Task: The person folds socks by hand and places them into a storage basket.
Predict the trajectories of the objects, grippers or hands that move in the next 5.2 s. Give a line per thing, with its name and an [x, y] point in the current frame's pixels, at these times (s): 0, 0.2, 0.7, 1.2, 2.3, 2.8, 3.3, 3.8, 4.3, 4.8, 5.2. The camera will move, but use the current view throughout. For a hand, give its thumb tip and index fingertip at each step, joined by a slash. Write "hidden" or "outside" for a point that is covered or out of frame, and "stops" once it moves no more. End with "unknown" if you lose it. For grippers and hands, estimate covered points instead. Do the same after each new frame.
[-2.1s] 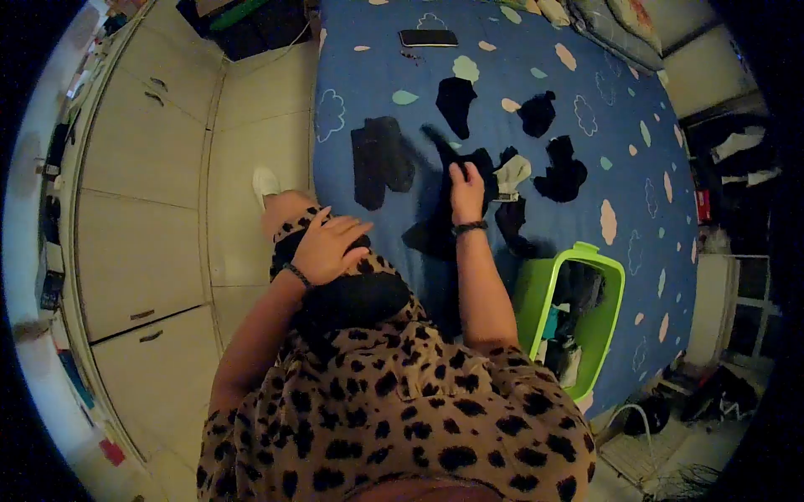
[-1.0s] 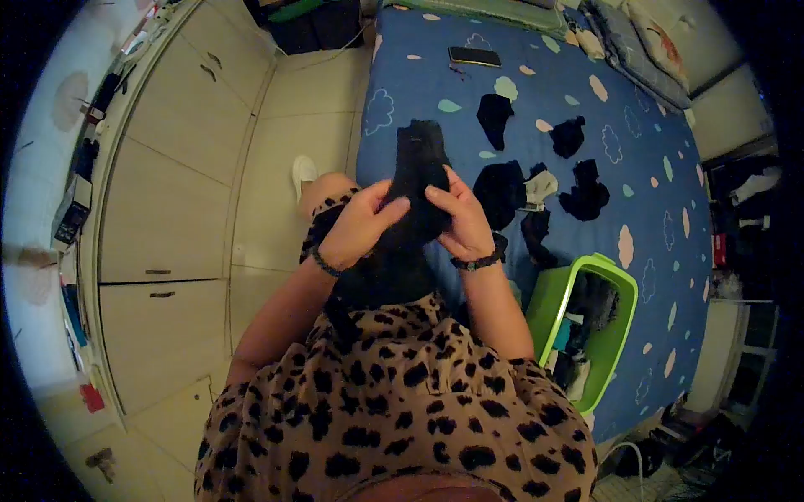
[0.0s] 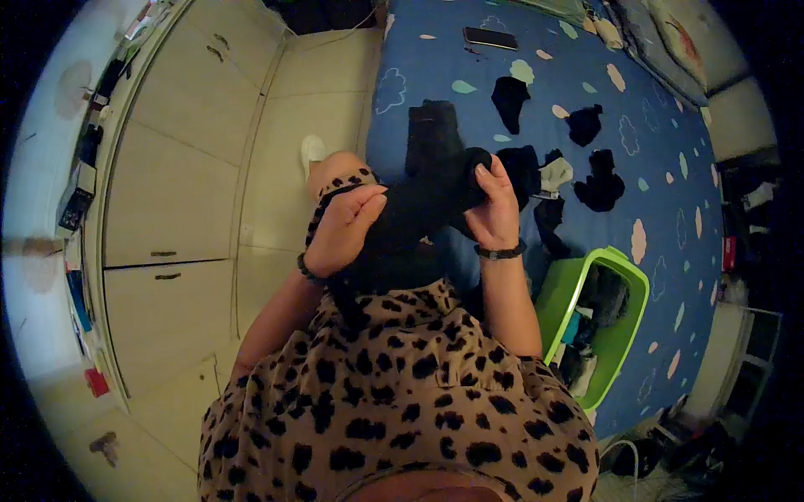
black sock: [427, 197] [429, 196] [405, 202] [439, 212] [467, 197] [443, 193] [406, 189] [375, 207] [372, 218] [372, 217] [362, 215]
left hand: [382, 198]/[388, 196] [382, 198]/[387, 202] [345, 200]/[358, 188] [402, 183]/[404, 169] [447, 167]/[456, 173] [399, 165]/[402, 164] [369, 158]/[368, 156] [343, 195]/[324, 198] [333, 215]/[333, 222] [337, 226]/[333, 222] [309, 193]/[311, 191]
right hand: [480, 167]/[474, 151] [482, 170]/[476, 154] [467, 216]/[466, 207] [472, 232]/[473, 233] [510, 203]/[502, 188] [482, 188]/[479, 180] [448, 177]/[442, 175] [412, 199]/[409, 200] [403, 217]/[406, 209] [406, 220]/[410, 212] [407, 226]/[409, 214]

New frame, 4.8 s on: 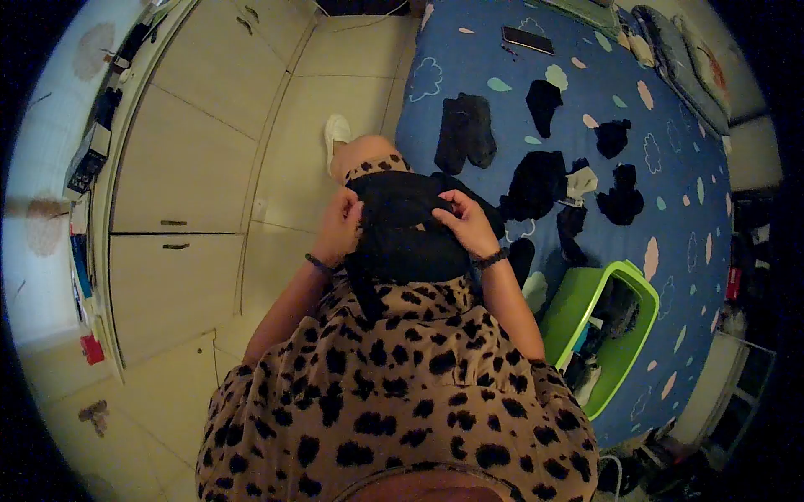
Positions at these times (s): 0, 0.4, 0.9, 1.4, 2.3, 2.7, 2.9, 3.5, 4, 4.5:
black sock: [400, 205] [392, 202] [421, 146] [409, 170] [398, 196] [398, 194] [395, 196] [417, 181] [436, 184] [442, 201]
black sock: [392, 182] [392, 182] [392, 182] [392, 182] [398, 199] [399, 199] [396, 201] [443, 188] [493, 204] [501, 229]
left hand: [362, 210]/[359, 206] [341, 173]/[343, 171] [404, 172]/[419, 147] [363, 163]/[379, 162] [361, 191]/[352, 182] [358, 200]/[357, 183] [356, 199]/[355, 180] [418, 158]/[421, 155] [415, 167]/[422, 150] [424, 180]/[429, 160]
right hand: [434, 211]/[438, 203] [435, 217]/[438, 206] [422, 114]/[411, 103] [461, 155]/[457, 140] [438, 185]/[441, 192] [436, 176]/[435, 176] [431, 183]/[441, 176] [451, 163]/[456, 152] [461, 174]/[472, 149] [467, 183]/[467, 164]

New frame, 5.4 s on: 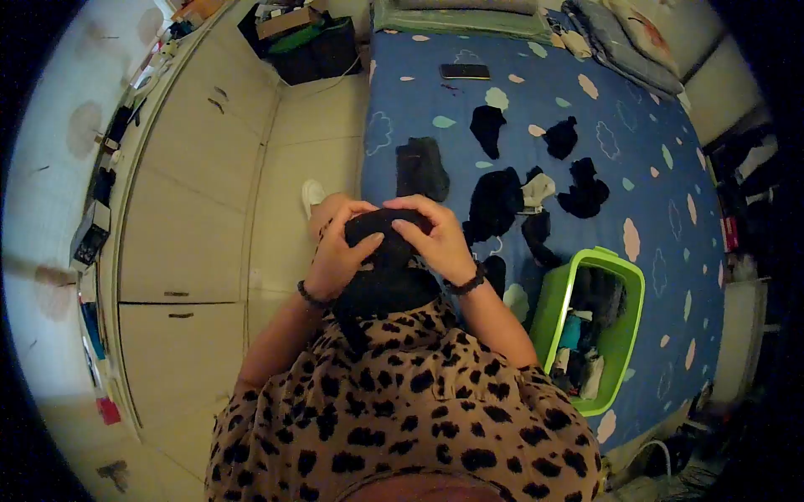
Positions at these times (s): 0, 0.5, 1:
black sock: [386, 230] [467, 292] [584, 286]
black sock: [386, 232] [476, 295] [586, 287]
left hand: [380, 231]/[379, 214] [446, 295]/[467, 285] [438, 266]/[460, 242]
right hand: [397, 227]/[390, 207] [471, 304]/[482, 279] [579, 292]/[587, 300]

